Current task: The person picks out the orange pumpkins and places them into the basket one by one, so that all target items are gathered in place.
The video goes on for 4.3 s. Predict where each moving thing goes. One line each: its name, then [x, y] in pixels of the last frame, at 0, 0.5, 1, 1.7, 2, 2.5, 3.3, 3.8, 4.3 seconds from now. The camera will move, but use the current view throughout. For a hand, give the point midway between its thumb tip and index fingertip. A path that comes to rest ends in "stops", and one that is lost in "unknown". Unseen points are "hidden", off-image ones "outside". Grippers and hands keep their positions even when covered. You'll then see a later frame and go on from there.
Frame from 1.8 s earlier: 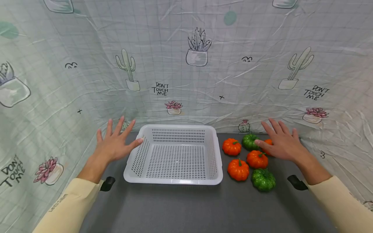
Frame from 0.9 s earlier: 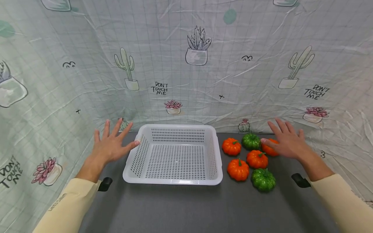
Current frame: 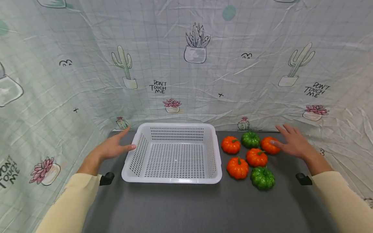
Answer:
small orange pumpkin: [270, 145] [270, 145] [270, 145] [270, 145] [270, 144] [271, 143] [272, 141] [267, 138] [262, 137]
left hand: [131, 137] [130, 145] [134, 151] stops
right hand: [274, 134] [276, 138] [272, 142] [272, 142] [272, 142] [274, 142] [274, 138] [268, 135] [263, 133]

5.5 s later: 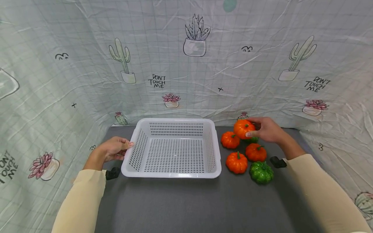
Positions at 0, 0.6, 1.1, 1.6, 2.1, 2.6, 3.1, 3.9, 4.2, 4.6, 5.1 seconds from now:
small orange pumpkin: [244, 129] [235, 128] [229, 128] [222, 128] [216, 128] [210, 128] [204, 129] [195, 131] [192, 132] [188, 130] [183, 131]
right hand: [244, 127] [236, 127] [229, 126] [223, 126] [215, 127] [210, 127] [203, 127] [195, 129] [191, 129] [187, 127] [182, 129]

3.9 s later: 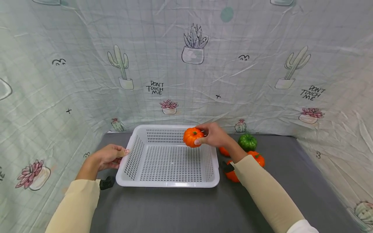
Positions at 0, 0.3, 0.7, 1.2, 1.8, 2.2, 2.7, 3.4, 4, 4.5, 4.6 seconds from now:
small orange pumpkin: [193, 137] [189, 138] [185, 136] [180, 137] [172, 140] [169, 139] [165, 138] [160, 138] [157, 140] stops
right hand: [193, 135] [189, 136] [185, 134] [180, 135] [171, 138] [168, 137] [165, 136] [160, 135] [157, 138] stops

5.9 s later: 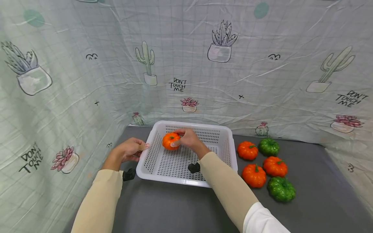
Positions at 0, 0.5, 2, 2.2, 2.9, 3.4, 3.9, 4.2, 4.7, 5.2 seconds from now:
right hand: [170, 139] [170, 140] [183, 128] [189, 125] [210, 124] [228, 130] [252, 139] [263, 144] [277, 153] [280, 156]

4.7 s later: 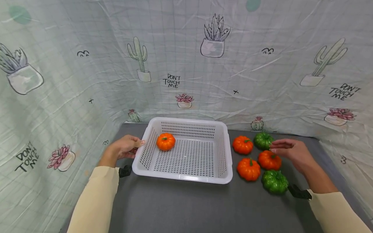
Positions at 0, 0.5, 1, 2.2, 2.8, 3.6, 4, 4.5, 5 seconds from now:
small orange pumpkin: [270, 161] [270, 161] [268, 159] [270, 160] [271, 155] [263, 151] [258, 149] [248, 146] [240, 145]
right hand: [271, 147] [274, 151] [270, 158] [270, 157] [271, 151] [263, 145] [257, 144] [248, 142] [241, 140]

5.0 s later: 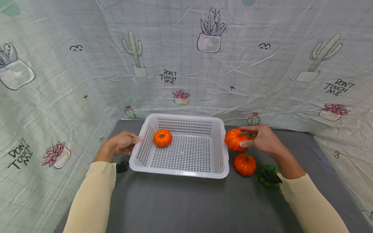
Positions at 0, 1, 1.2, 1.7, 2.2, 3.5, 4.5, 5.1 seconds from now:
small orange pumpkin: [236, 140] [223, 138] [220, 138] [213, 137] [205, 136] [191, 137] [185, 135] [182, 135]
right hand: [238, 136] [224, 135] [221, 134] [214, 133] [206, 132] [190, 134] [184, 132] [181, 132]

